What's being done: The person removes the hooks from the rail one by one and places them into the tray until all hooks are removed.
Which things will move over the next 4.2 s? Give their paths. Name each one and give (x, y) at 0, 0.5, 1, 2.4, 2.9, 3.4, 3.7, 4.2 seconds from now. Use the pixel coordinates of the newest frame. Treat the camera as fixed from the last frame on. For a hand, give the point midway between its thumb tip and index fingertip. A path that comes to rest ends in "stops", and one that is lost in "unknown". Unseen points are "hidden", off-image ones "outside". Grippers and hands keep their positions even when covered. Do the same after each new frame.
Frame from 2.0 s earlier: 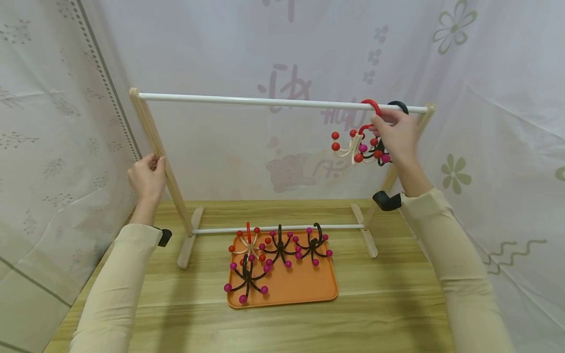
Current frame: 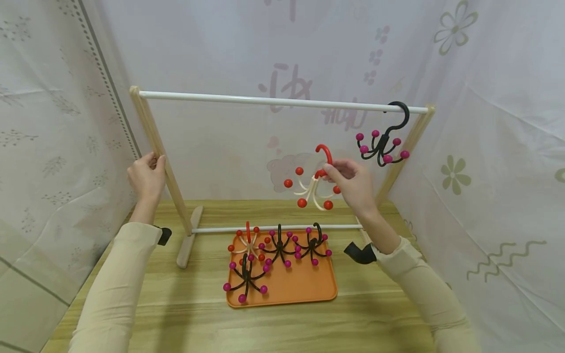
cream and red multi-prong hook: hidden (295, 226) (289, 257) (281, 276) stops

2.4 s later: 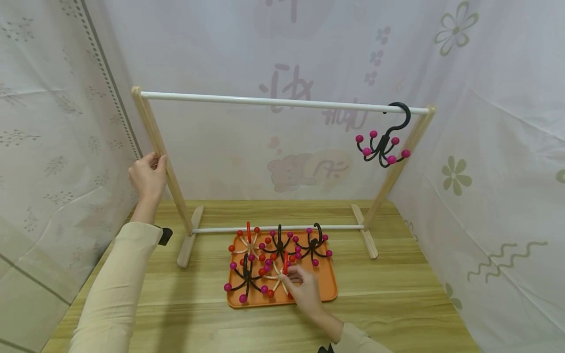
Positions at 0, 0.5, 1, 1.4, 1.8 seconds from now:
right hand: (275, 278) (297, 245) (369, 151) (402, 120) (396, 119)

